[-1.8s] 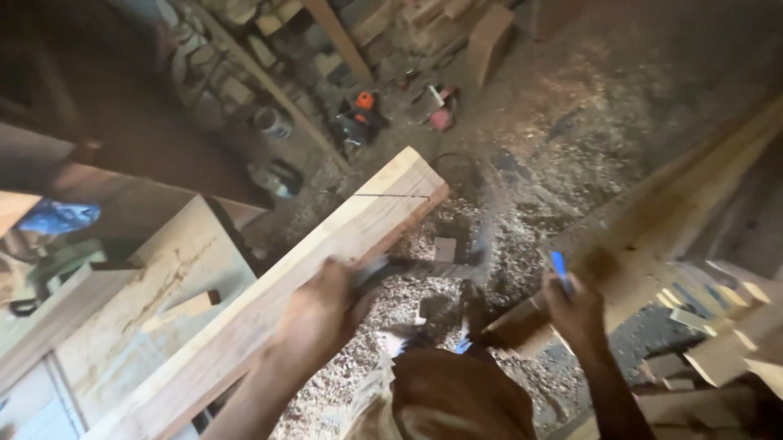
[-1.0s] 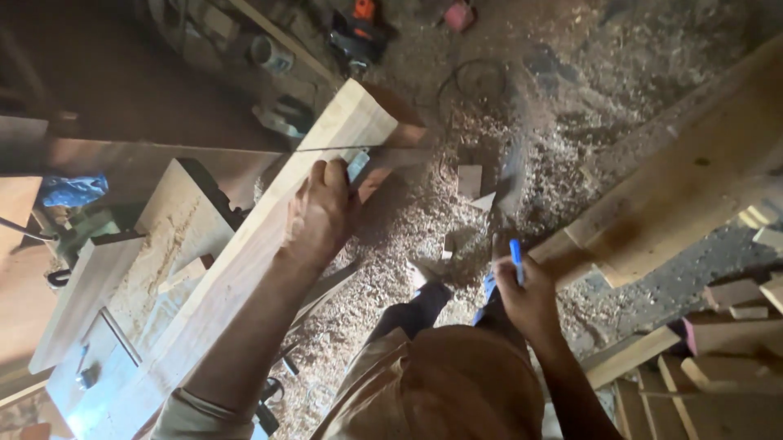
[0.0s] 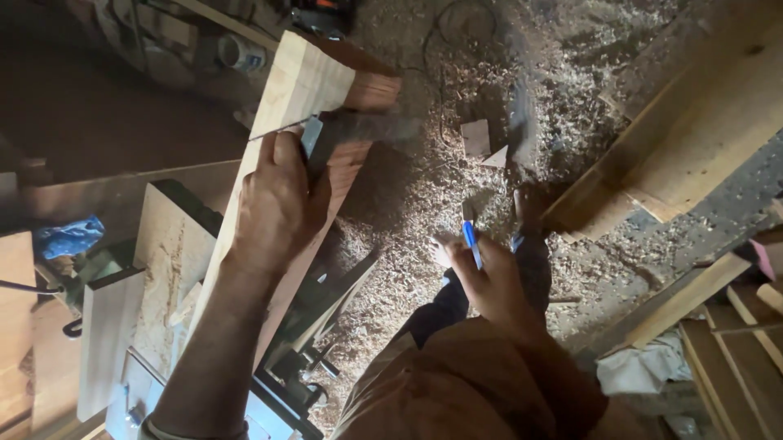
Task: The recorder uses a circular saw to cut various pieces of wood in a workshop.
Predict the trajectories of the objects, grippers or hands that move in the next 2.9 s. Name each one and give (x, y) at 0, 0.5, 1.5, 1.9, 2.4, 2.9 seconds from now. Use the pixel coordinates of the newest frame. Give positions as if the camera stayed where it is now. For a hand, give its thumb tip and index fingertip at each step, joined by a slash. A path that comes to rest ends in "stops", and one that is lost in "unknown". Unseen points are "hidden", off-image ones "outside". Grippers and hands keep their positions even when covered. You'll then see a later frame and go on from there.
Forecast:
metal try square: (333, 130) (341, 129) (364, 162) (327, 173) outside (63, 276)
blue and white pen: (472, 244) (448, 165) (444, 181) (464, 200) (360, 151) (230, 91)
left hand: (321, 172)/(297, 144) (325, 175)/(304, 145) (348, 193)/(332, 161) (316, 202)/(301, 180) outside/(71, 416) outside
right hand: (453, 251)/(452, 252) (465, 159)/(427, 159) (427, 164)/(423, 165) (448, 187)/(445, 184) unknown

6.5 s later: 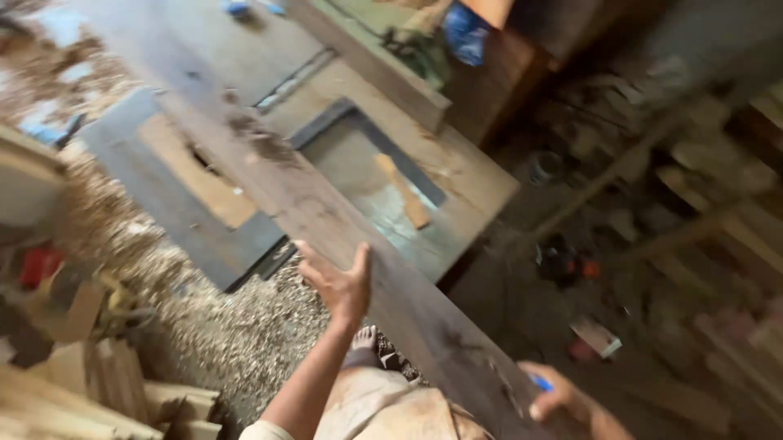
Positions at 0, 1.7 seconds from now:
long thick wooden plank: (300, 202) (635, 407)
blue and white pen: (540, 383) (533, 219)
right hand: (533, 434)/(506, 393) outside

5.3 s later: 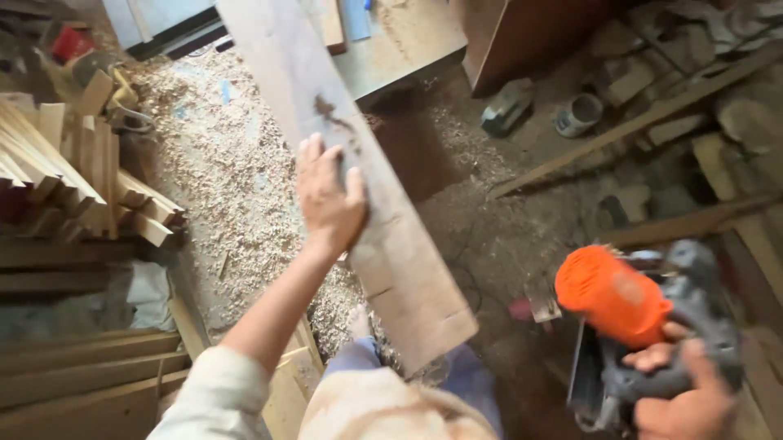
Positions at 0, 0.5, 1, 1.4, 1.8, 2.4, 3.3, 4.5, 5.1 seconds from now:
long thick wooden plank: (328, 128) (254, 166) (254, 166) (254, 166) (385, 216) (378, 215) (404, 221) (398, 195) (459, 253)
orange and grey circular saw: (655, 324) (637, 403) outside outside outside (445, 428) (447, 389) (468, 391) (483, 386)
left hand: (350, 168)/(336, 146) outside (546, 426)/(568, 367) (488, 340)/(512, 296) (491, 395)/(536, 352) (486, 387)/(527, 357) (490, 382)/(534, 354) (442, 284)/(477, 235) (434, 277)/(479, 231)

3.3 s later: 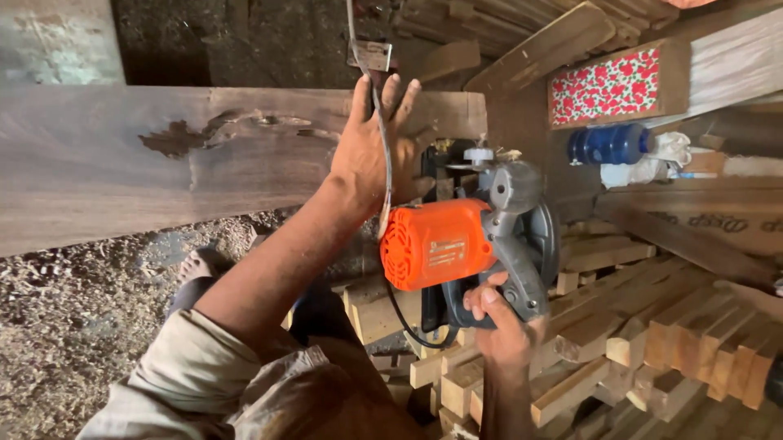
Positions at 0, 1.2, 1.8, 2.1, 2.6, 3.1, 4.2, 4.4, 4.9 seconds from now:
long thick wooden plank: (208, 159) (144, 135) (306, 119) (302, 117) (294, 114) (297, 119) (296, 117) (294, 116) (304, 121)
orange and grey circular saw: (475, 244) (483, 228) (487, 221) (488, 216) (480, 210) (483, 215) (486, 226) (483, 225) (488, 218)
left hand: (430, 189)/(428, 130) (335, 171)/(293, 75) (324, 176)/(295, 67) (330, 173)/(297, 69) (321, 178)/(280, 63) (319, 182)/(284, 70) (324, 167)/(295, 61) (321, 165)/(294, 60) (293, 166)/(296, 77)
right hand: (492, 295)/(497, 279) (499, 279)/(504, 263) (508, 271)/(513, 257) (511, 270)/(514, 255) (502, 265)/(505, 248) (504, 272)/(506, 253) (506, 283)/(509, 262) (504, 283)/(506, 262) (509, 276)/(511, 254)

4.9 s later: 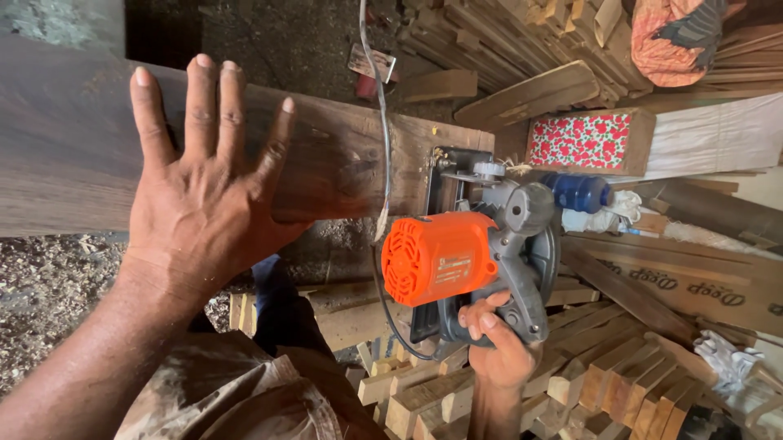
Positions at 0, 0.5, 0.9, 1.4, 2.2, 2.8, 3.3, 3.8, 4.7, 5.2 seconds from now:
long thick wooden plank: (291, 159) (287, 165) (286, 165) (308, 147) (316, 143) (309, 153) (137, 127) (130, 115) (94, 108) (121, 103)
orange and grey circular saw: (475, 257) (481, 247) (475, 241) (467, 234) (469, 218) (478, 201) (490, 160) (490, 110) (468, 87) (474, 68)
left hand: (273, 201)/(284, 105) (288, 215)/(282, 107) (308, 227)/(279, 102) (326, 221)/(301, 93) (334, 211)/(320, 81) (318, 219)/(316, 92) (309, 226)/(312, 94) (323, 218)/(316, 84) (317, 217)/(300, 73) (314, 209)/(296, 65)
right hand: (492, 319)/(496, 297) (500, 312)/(502, 291) (496, 303)/(498, 280) (486, 291)/(492, 269) (485, 274)/(491, 252) (491, 256)/(496, 236) (503, 209)/(508, 193) (500, 151)/(506, 139) (509, 46)/(505, 59) (505, 35)/(505, 44)

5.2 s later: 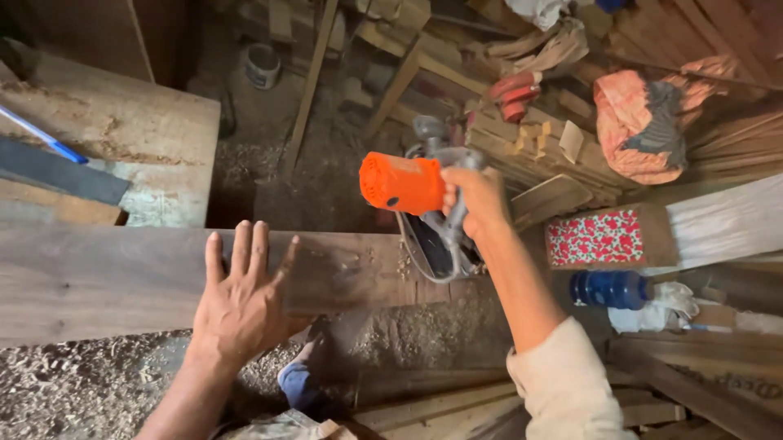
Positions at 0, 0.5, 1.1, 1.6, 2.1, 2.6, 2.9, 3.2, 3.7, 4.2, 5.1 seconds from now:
long thick wooden plank: (196, 279) (197, 284) (141, 295) (99, 265) (134, 246) (89, 257) (64, 263) (31, 270) (23, 361) (56, 372) (171, 322)
orange and grey circular saw: (428, 198) (491, 257) (616, 231) (538, 182) (404, 196) (324, 186) (317, 177) (319, 179) (371, 214) (350, 347) (336, 375)
left hand: (311, 319)/(291, 235) (321, 316)/(297, 233) (331, 292)/(305, 234) (301, 228)/(286, 228) (261, 220)/(235, 223) unknown
right hand: (443, 172)/(446, 176) (512, 279)/(519, 263) (628, 315)/(644, 297) (559, 234)/(561, 239) (389, 217)/(391, 208) (320, 215)/(320, 216) (313, 207)/(314, 208) (317, 201)/(307, 188) (396, 242)/(394, 230) (396, 361)/(394, 348) (384, 385)/(372, 371)

